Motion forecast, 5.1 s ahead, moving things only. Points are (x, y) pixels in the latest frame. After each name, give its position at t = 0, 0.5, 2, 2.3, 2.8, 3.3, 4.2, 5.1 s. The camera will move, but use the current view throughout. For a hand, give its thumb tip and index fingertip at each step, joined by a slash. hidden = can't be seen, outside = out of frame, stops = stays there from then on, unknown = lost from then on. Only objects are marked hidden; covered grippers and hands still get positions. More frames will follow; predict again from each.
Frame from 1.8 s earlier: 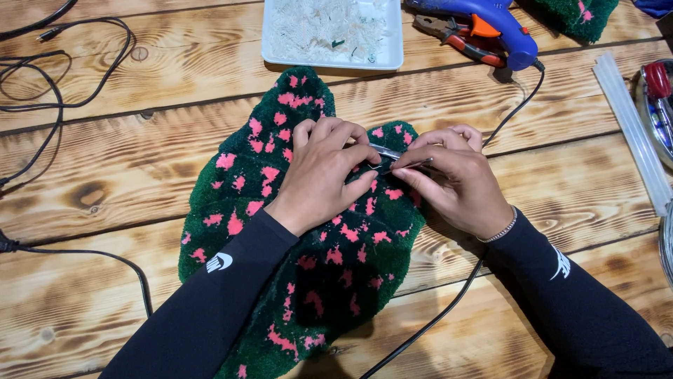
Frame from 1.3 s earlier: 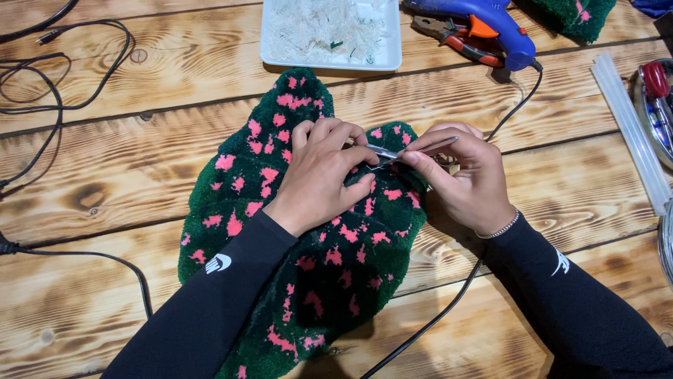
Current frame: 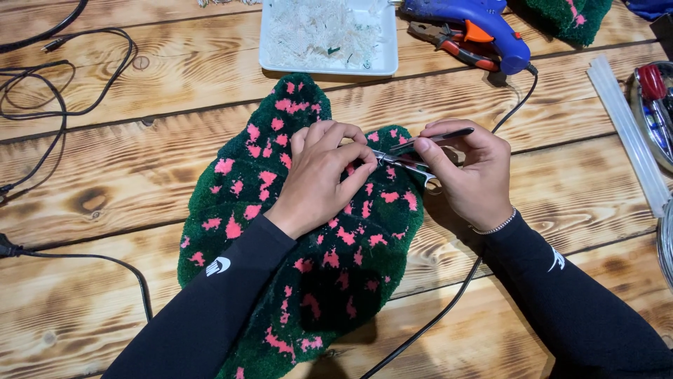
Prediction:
metal tweezers: (429, 140) (441, 129) (406, 167) (405, 165) (404, 167) stops
left hand: (370, 172)/(368, 167) (362, 115)/(358, 114) (375, 205)/(374, 193) stops
right hand: (422, 146)/(425, 135) (430, 135)/(433, 125) (397, 184)/(397, 170) (396, 181)/(397, 167) (395, 183)/(394, 170) (393, 186)/(392, 174) stops

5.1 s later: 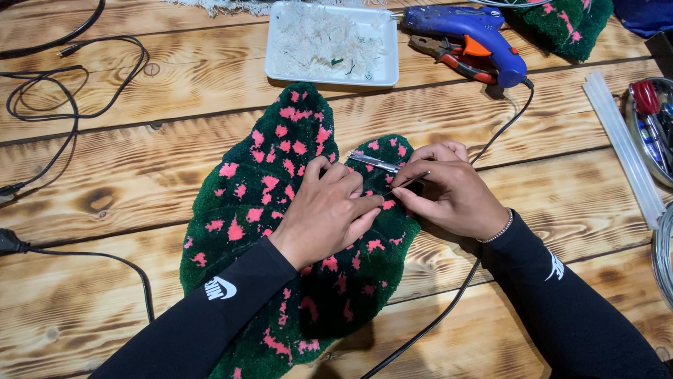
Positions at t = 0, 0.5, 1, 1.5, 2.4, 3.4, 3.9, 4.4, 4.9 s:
metal tweezers: (407, 183) (408, 183) (406, 183) (412, 177) (411, 177) (410, 180) (419, 167) (410, 179) (410, 173)
left hand: (376, 216)/(379, 204) (376, 215)/(377, 207) (377, 216)/(378, 207) (376, 221)/(379, 207) (376, 221)/(378, 207) (377, 221)/(379, 207) (377, 220)/(380, 205) (378, 219)/(380, 204) (383, 197)/(383, 176)
right hand: (399, 198)/(399, 187) (398, 196)/(399, 184) (397, 198)/(396, 186) (401, 192)/(400, 182) (402, 193)/(402, 184) (399, 195)/(400, 185) (407, 183)/(410, 172) (398, 195)/(400, 184) (399, 190)/(399, 180)

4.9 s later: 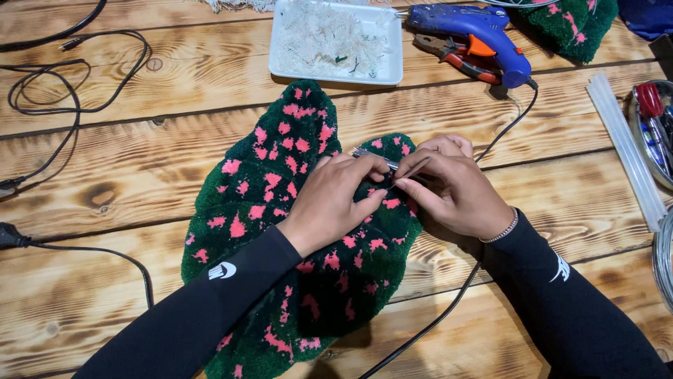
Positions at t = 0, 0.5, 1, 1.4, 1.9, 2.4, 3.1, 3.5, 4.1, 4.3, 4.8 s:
long steel scissors: (393, 165) (393, 165) (415, 169) (450, 186) (438, 206) (436, 207) (431, 210) (430, 207) (432, 208) (434, 206) (442, 208)
metal tweezers: (411, 172) (403, 158) (394, 156) (388, 153) (387, 153) (387, 155) (387, 156) (385, 154) (379, 157) (378, 159) (370, 152)
left hand: (385, 195)/(384, 174) (393, 179)/(392, 161) (389, 180)/(387, 175) (387, 178)/(383, 174) (385, 176)/(381, 173) (385, 177)/(381, 174) (385, 180)/(381, 175) (384, 178)/(378, 175) (381, 178)/(378, 174) (381, 182)/(378, 177) (379, 177)/(379, 169)
right hand: (400, 189)/(401, 178) (395, 181)/(398, 169) (434, 187)/(429, 161) (463, 224)/(481, 202) (469, 236)/(475, 220) (464, 241)/(469, 219) (461, 240)/(474, 229) (463, 236)/(471, 226) (462, 242)/(470, 228) (468, 240)/(482, 231) (476, 238)/(492, 231)

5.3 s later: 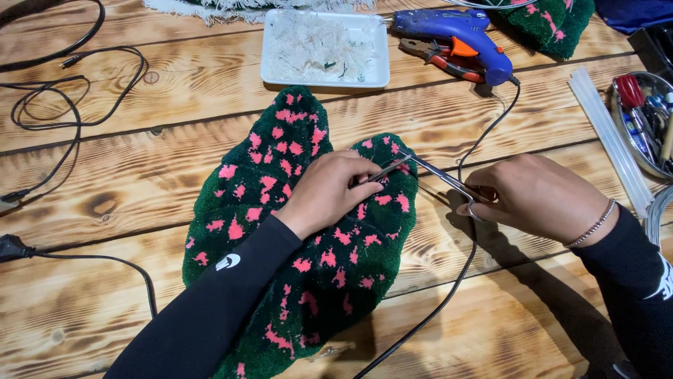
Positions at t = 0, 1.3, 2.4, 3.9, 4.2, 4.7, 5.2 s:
green tufted leaf with pink spots: (299, 234) (299, 234) (304, 234) (337, 240) stops
long steel scissors: (446, 178) (428, 166) hidden hidden hidden hidden hidden
metal tweezers: (387, 169) (338, 36) (382, 136) (410, 138) (403, 138) (389, 145) (387, 145)
left hand: (380, 190)/(379, 175) (344, 55)/(337, 57) (301, 144)/(298, 129) (330, 169)/(297, 127) (366, 161)/(325, 104) (358, 158)/(323, 104) (358, 157)/(322, 104)
right hand: (465, 213)/(475, 200) (441, 208)/(444, 193) (378, 143)/(367, 134) (399, 147)/(401, 136) (394, 149)/(398, 134) (381, 158)/(383, 146) (378, 158)/(379, 148)

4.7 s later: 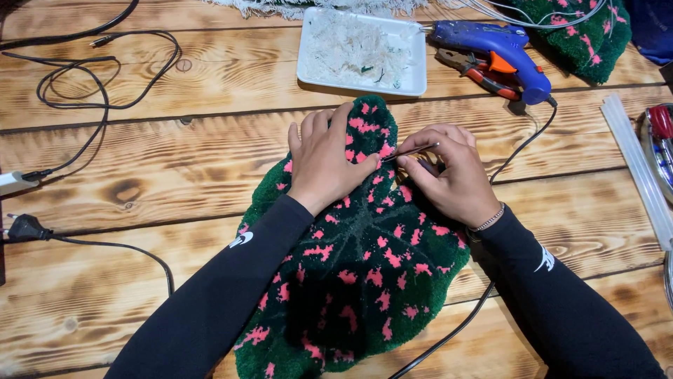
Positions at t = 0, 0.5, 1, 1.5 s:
metal tweezers: (411, 152) (409, 152) (427, 110) (432, 72)
right hand: (402, 164)/(405, 152) (399, 163)/(401, 154) (411, 121)/(417, 113) (423, 81)/(430, 72)

